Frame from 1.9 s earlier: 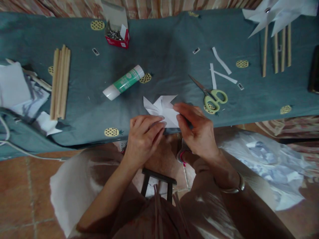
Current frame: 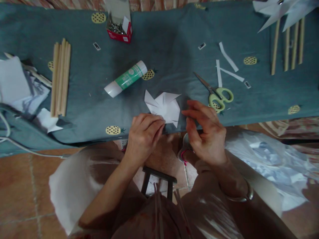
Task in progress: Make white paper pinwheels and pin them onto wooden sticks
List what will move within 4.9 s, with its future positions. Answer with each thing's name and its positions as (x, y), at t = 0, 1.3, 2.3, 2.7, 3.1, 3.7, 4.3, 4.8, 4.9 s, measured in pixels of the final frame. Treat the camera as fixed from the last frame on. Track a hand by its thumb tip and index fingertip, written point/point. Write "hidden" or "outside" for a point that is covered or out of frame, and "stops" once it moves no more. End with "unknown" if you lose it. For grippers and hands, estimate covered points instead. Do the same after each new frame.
right hand: (189, 121)/(180, 114) (172, 120)/(167, 120) (173, 121)/(164, 118) (173, 121)/(163, 119) (174, 121)/(164, 117) (178, 117)/(178, 111) (177, 117)/(172, 116) (176, 117)/(170, 118) (176, 116)/(169, 118)

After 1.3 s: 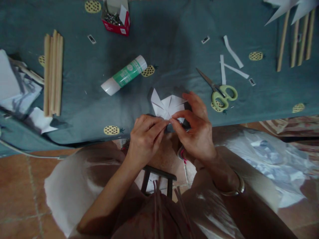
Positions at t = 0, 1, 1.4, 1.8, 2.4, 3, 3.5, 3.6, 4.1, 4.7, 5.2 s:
left hand: (165, 128)/(171, 123) (165, 126)/(169, 123) (165, 126)/(168, 121) (166, 124)/(167, 120) (165, 124)/(168, 120) (165, 125)/(168, 120) (165, 124)/(168, 121) (165, 125)/(168, 121) (167, 124)/(170, 117) stops
right hand: (174, 120)/(168, 119) (174, 120)/(165, 118) (174, 120)/(164, 118) (176, 120)/(164, 116) (180, 116)/(180, 110) (179, 117)/(174, 115) (177, 116)/(171, 117) (178, 115)/(171, 118) (177, 115)/(170, 119) (179, 111)/(186, 94) (173, 109)/(186, 89)

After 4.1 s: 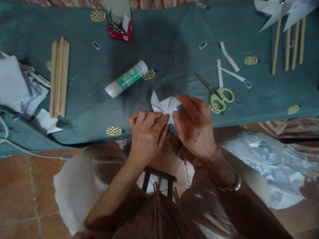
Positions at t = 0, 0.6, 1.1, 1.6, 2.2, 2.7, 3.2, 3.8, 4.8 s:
white folded paper pinwheel: (166, 111) (166, 112) (167, 112) (167, 110) (177, 108) (181, 107) (181, 108) (182, 103) (155, 81)
left hand: (167, 125)/(170, 118) (167, 124)/(169, 117) (167, 124)/(168, 117) (170, 125)/(167, 114) (185, 115)/(176, 109) (186, 112)/(177, 113) (186, 112)/(177, 112) (191, 109)/(181, 106) (158, 86)/(154, 85)
right hand: (176, 117)/(170, 121) (178, 113)/(185, 97) (172, 111)/(185, 92) (171, 110)/(180, 90) (180, 108)/(188, 82) (186, 107)/(193, 84) (183, 110)/(191, 86) (186, 103)/(193, 85) (182, 68)/(179, 66)

